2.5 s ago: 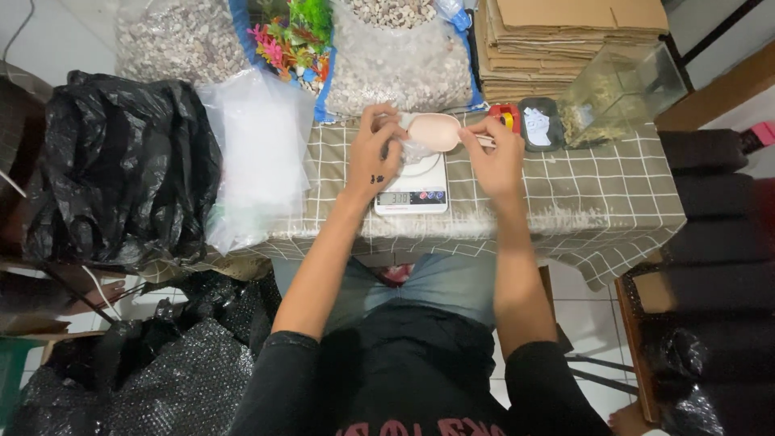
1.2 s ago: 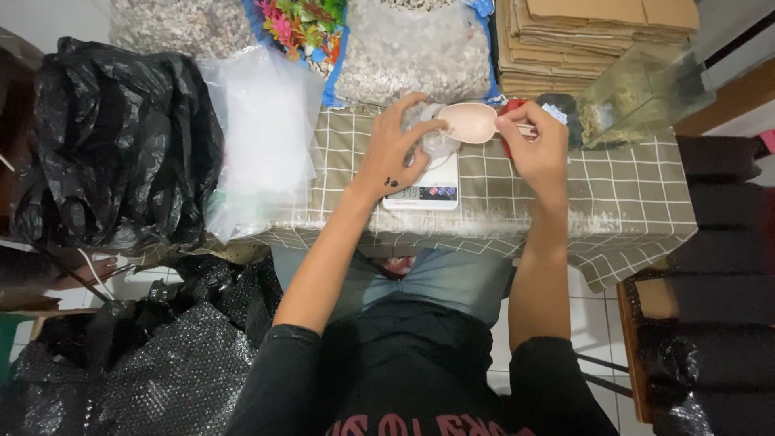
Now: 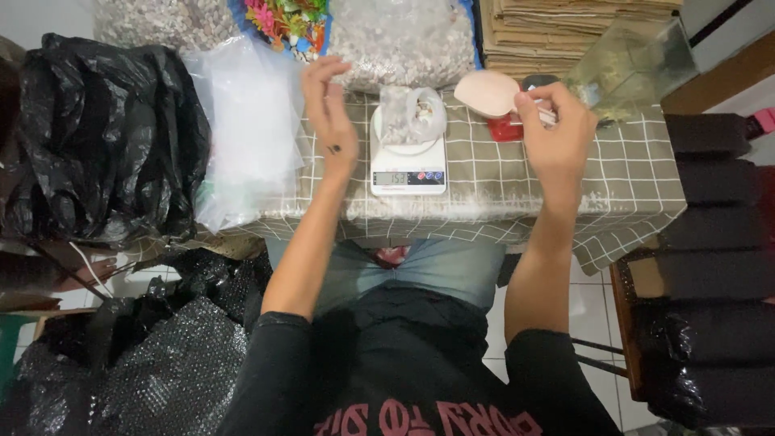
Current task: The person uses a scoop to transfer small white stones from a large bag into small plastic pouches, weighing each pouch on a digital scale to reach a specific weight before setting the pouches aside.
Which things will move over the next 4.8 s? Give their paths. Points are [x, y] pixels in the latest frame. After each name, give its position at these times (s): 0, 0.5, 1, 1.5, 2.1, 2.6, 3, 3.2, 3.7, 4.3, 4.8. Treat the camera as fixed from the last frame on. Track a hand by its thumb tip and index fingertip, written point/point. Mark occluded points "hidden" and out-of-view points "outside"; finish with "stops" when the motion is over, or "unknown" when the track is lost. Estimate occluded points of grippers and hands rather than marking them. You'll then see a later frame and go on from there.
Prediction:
pale pink plastic scoop: [492, 94] [490, 82] [533, 74] [507, 82] [486, 87] [481, 79] outside outside [458, 95] [454, 106] [455, 95]
small clear plastic pouch of stones: [411, 116] [421, 119] [397, 91] [413, 110] stops
left hand: [337, 80]/[348, 66] [432, 130]/[430, 126] [413, 54]/[407, 63] [366, 60]/[375, 67] [348, 66]/[359, 65] [352, 68]/[362, 69] [363, 70]/[372, 72] [366, 72]/[375, 74] [393, 98]/[404, 94] [422, 104]/[411, 97] [417, 70]/[430, 56]
right hand: [521, 95]/[526, 104] [521, 83]/[523, 95] [564, 85]/[562, 91] [529, 97]/[535, 98] [511, 100]/[513, 102] [509, 92]/[509, 93] outside [480, 5]/outside [488, 86]/[479, 83] [478, 104]/[474, 101] [483, 92]/[475, 89]

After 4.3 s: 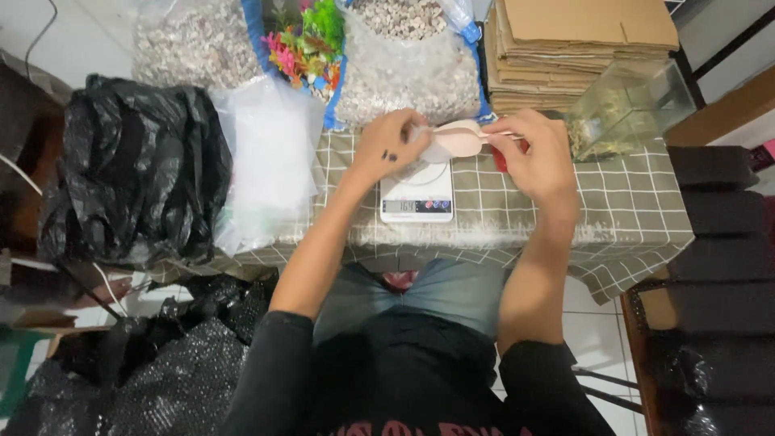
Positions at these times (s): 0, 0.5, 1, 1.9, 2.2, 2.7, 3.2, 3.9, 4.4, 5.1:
pale pink plastic scoop: [461, 138] [462, 128] [448, 125] [459, 132] [455, 133] [457, 141] [450, 131] [448, 129] [467, 126] [465, 127]
left hand: [431, 136]/[420, 129] [426, 106]/[439, 93] [409, 147]/[409, 121] [415, 148]/[417, 146] [427, 127]/[420, 92] [427, 115]/[439, 94] [413, 146]/[415, 122] [422, 155]/[415, 118] [390, 131]/[392, 111] [382, 119]/[386, 106]
right hand: [484, 137]/[480, 134] [488, 125]/[481, 123] [474, 119]/[466, 118] [486, 128]/[481, 129] [484, 130]/[478, 129] [478, 136]/[469, 138] [470, 117]/[471, 116] [476, 101]/[464, 134] [513, 114]/[495, 128] [508, 116]/[494, 123]

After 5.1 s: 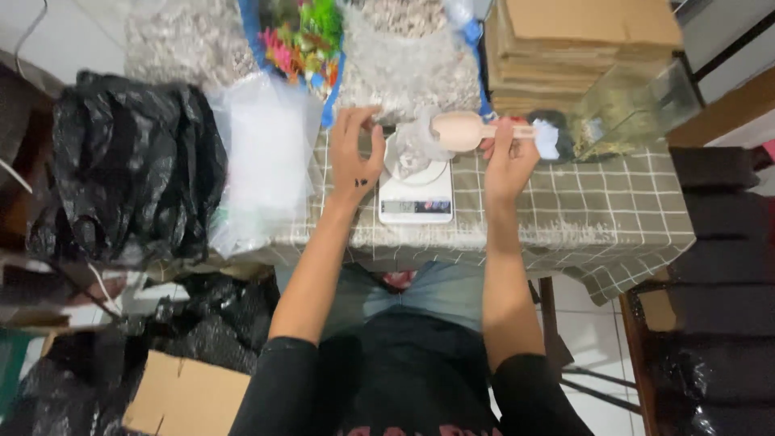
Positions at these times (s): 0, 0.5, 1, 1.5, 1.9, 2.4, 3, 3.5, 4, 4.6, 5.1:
pale pink plastic scoop: [463, 131] [468, 130] [466, 130] [456, 131] [457, 136] [460, 136] [479, 118] [445, 5] [486, 67] [483, 120] [492, 99]
left hand: [378, 122]/[382, 109] [369, 121]/[377, 105] [395, 115]/[404, 102] [403, 128]/[415, 116] [400, 132]/[415, 118] [401, 135]/[415, 118] [357, 94]/[361, 71] [363, 69]/[363, 38] [354, 68]/[363, 56] [381, 117]/[385, 100] [439, 162]/[433, 140]
right hand: [507, 120]/[493, 127] [517, 123]/[496, 133] [511, 111]/[493, 124] [497, 116]/[476, 128] [495, 121]/[479, 130] [501, 122]/[479, 133] [531, 106]/[509, 123] outside/[473, 18] [536, 55]/[520, 70] [538, 117]/[516, 126] unknown

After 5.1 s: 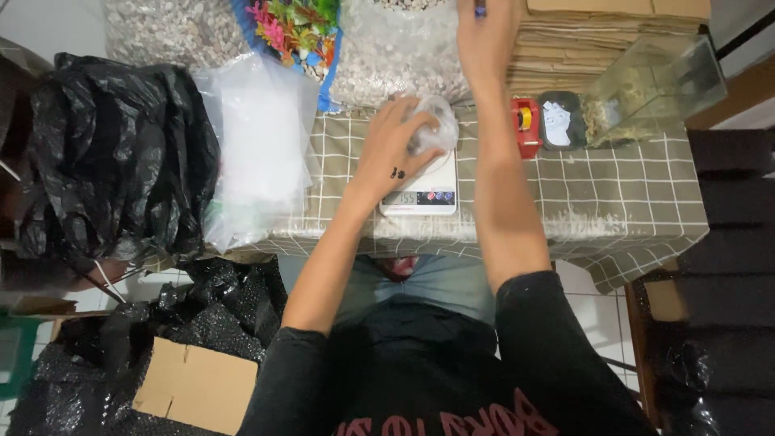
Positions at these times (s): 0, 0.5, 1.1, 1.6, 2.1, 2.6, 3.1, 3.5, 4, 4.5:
pale pink plastic scoop: [500, 85] [512, 59] [509, 65] [512, 66] [513, 69] [513, 119] [458, 133] [456, 125] [464, 122] [456, 128]
small clear plastic pouch of stones: [431, 128] [416, 95] [430, 123] [433, 139] [433, 139] [446, 127] [426, 137] stops
left hand: [442, 152]/[436, 129] [409, 89]/[406, 98] [437, 131]/[431, 124] [371, 105]/[372, 90] [373, 108]/[380, 100] [452, 109]/[440, 109] [440, 91]/[444, 93] [411, 134]/[411, 115] [409, 136]/[411, 123] [410, 137]/[411, 125]

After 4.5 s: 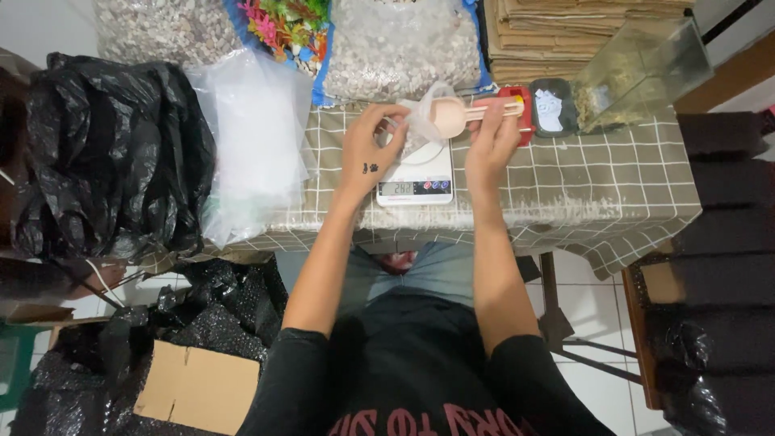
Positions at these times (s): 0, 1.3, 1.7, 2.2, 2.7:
pale pink plastic scoop: [452, 116] [466, 111] [450, 106] [451, 112] [479, 105]
left hand: [407, 126]/[408, 114] [401, 126]/[416, 103] [412, 124]/[422, 115] [415, 136]/[414, 127] [379, 114]/[389, 92]
right hand: [498, 102]/[475, 105] [526, 105]/[496, 107] [501, 99]/[477, 100] [502, 90]/[478, 103] [545, 96]/[515, 107]

